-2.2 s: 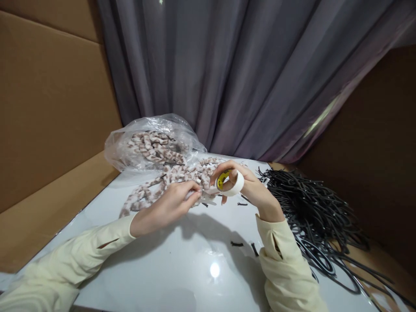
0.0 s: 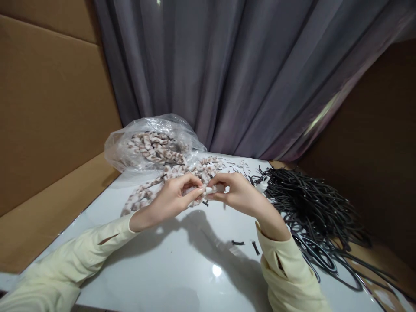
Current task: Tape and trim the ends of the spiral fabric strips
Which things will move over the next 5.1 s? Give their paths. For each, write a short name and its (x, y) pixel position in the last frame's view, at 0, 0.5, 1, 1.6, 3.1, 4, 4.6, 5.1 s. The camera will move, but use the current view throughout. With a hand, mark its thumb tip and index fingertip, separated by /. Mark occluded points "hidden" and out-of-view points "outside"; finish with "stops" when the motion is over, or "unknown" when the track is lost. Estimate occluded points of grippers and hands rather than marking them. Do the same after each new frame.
white tape roll with yellow core: (212, 190) (212, 210) (205, 219) (204, 202) (211, 190) (211, 191) (216, 196) (213, 198)
fluffy white and brown spiral fabric strip: (196, 198) (198, 198) (183, 206) (181, 205) (184, 202) (189, 198) stops
left hand: (204, 188)/(203, 190) (204, 196)/(206, 198) (205, 192)/(201, 196) (201, 192)/(201, 194) (204, 181)/(200, 191) (198, 177)/(193, 181) (191, 180)/(194, 178) (193, 176)/(192, 178)
right hand: (208, 196)/(210, 192) (211, 197)/(215, 201) (211, 198)/(208, 205) (210, 194)/(212, 199) (213, 180)/(220, 180) (210, 176)/(213, 174) (206, 178)/(206, 180) (202, 179)/(207, 187)

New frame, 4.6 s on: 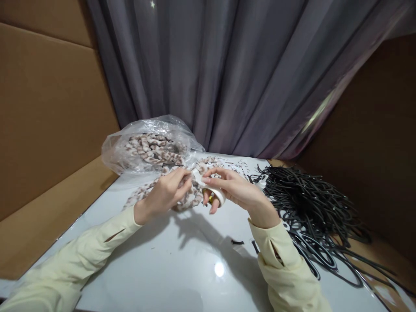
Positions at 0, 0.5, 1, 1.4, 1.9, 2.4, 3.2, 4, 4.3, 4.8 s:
fluffy white and brown spiral fabric strip: (188, 199) (187, 199) (186, 200) (186, 202) (187, 201) (190, 199) (190, 201) (187, 201) (187, 201) (177, 212)
left hand: (188, 180)/(192, 179) (191, 177)/(190, 179) (197, 183)/(196, 186) (200, 185)/(195, 191) (201, 181)/(193, 195) (198, 180)/(192, 189) (196, 188)/(194, 188) (201, 179)/(191, 190) (201, 176)/(195, 186) (199, 199)/(197, 203)
right hand: (203, 179)/(204, 180) (199, 180)/(204, 188) (195, 187)/(196, 195) (197, 189)/(205, 200) (197, 192)/(205, 200) (201, 190)/(207, 200) (194, 193)/(203, 203) (197, 189)/(207, 199) (196, 186)/(203, 193) (195, 190)/(193, 177)

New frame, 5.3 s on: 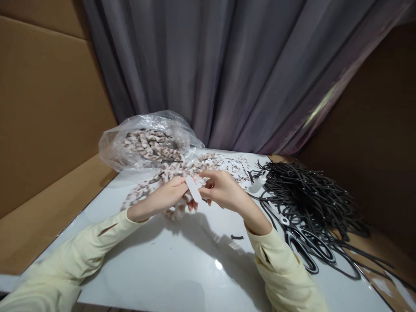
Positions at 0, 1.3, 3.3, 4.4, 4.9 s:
white tape roll with yellow core: hidden (202, 196) (196, 198) (185, 197) (183, 193)
fluffy white and brown spiral fabric strip: (178, 209) (175, 208) (168, 207) (158, 204) (159, 202)
large black-handled scissors: (292, 233) hidden hidden hidden (237, 215)
left hand: (202, 183)/(198, 198) (203, 186)/(195, 176) (197, 176)/(194, 186) (193, 176)/(184, 187) (191, 173)/(186, 183)

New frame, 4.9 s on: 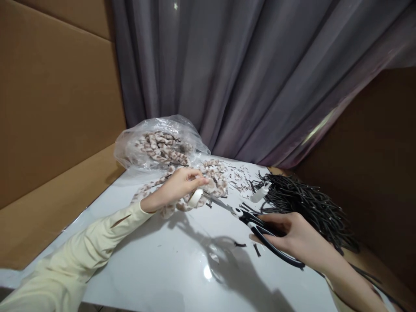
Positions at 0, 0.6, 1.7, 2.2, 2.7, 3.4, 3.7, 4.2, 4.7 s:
white tape roll with yellow core: (196, 198) (199, 202) (194, 220) stops
fluffy white and brown spiral fabric strip: (177, 205) (178, 205) (176, 207) (175, 207) (187, 204) (183, 211) (186, 210) (191, 207) (191, 202)
large black-handled scissors: (252, 223) (255, 221) (251, 218) (253, 231) (260, 234) stops
left hand: (209, 179)/(202, 188) (213, 183)/(204, 191) (210, 181)/(201, 190) (212, 178)/(197, 187) (206, 184)/(202, 186) (205, 184)/(202, 188) (213, 184)/(208, 195) (207, 171)/(222, 196) (206, 165)/(211, 168)
right hand: (255, 236)/(252, 231) (252, 230)/(251, 230) (242, 228)/(247, 226) (249, 241)/(252, 234) (249, 215)/(250, 220) (207, 193)/(206, 196) (213, 192)/(212, 195) (202, 193)/(203, 181) (207, 186)/(210, 165)

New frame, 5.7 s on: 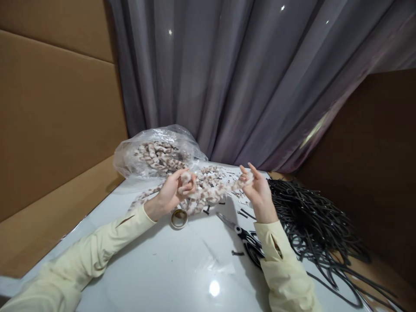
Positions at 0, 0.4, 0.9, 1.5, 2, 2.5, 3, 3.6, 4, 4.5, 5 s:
fluffy white and brown spiral fabric strip: (209, 196) (215, 198) (208, 219) (207, 216) (199, 220) (200, 220) (200, 218) (193, 213) (190, 215) (185, 216) (181, 214)
left hand: (190, 168)/(193, 180) (191, 167)/(204, 171) (205, 183)/(208, 189) (203, 182)/(205, 188) (208, 189)/(212, 199) (209, 192)/(208, 204) (205, 185)/(205, 191) (203, 181)/(203, 188) (206, 185)/(201, 197) (206, 187)/(201, 196) (202, 185)/(204, 191)
right hand: (249, 167)/(249, 166) (265, 168)/(261, 169) (221, 193)/(210, 181) (208, 195)/(208, 199) (202, 194)/(203, 196) (203, 195)/(205, 201) (207, 198)/(208, 204) (215, 190)/(211, 194) (204, 204)/(202, 208) (205, 199)/(199, 204) (202, 200)/(200, 207)

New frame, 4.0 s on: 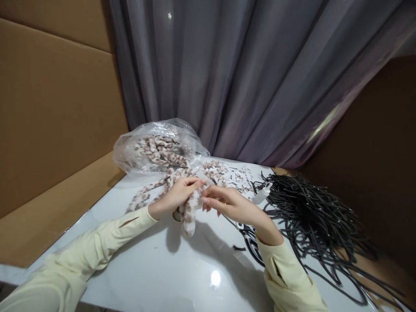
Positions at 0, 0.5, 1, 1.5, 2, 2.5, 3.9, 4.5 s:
white tape roll with yellow core: (177, 215) (177, 215) (177, 215) (177, 215) hidden hidden (187, 210) (190, 209)
fluffy white and brown spiral fabric strip: (190, 211) (185, 211) (182, 209) (187, 206) (191, 214) (193, 214) (165, 175) (174, 195)
left hand: (207, 180)/(203, 192) (207, 182)/(202, 191) (204, 180)/(206, 186) (206, 195)/(197, 203) (210, 204)/(202, 205) (206, 201)/(200, 208) (174, 156)/(170, 161) (188, 175)/(184, 181)
right hand: (206, 200)/(204, 204) (206, 195)/(201, 199) (203, 195)/(201, 202) (209, 198)/(208, 203) (213, 198)/(207, 199) (210, 200)/(208, 191) (195, 208)/(190, 205) (194, 205)/(195, 196)

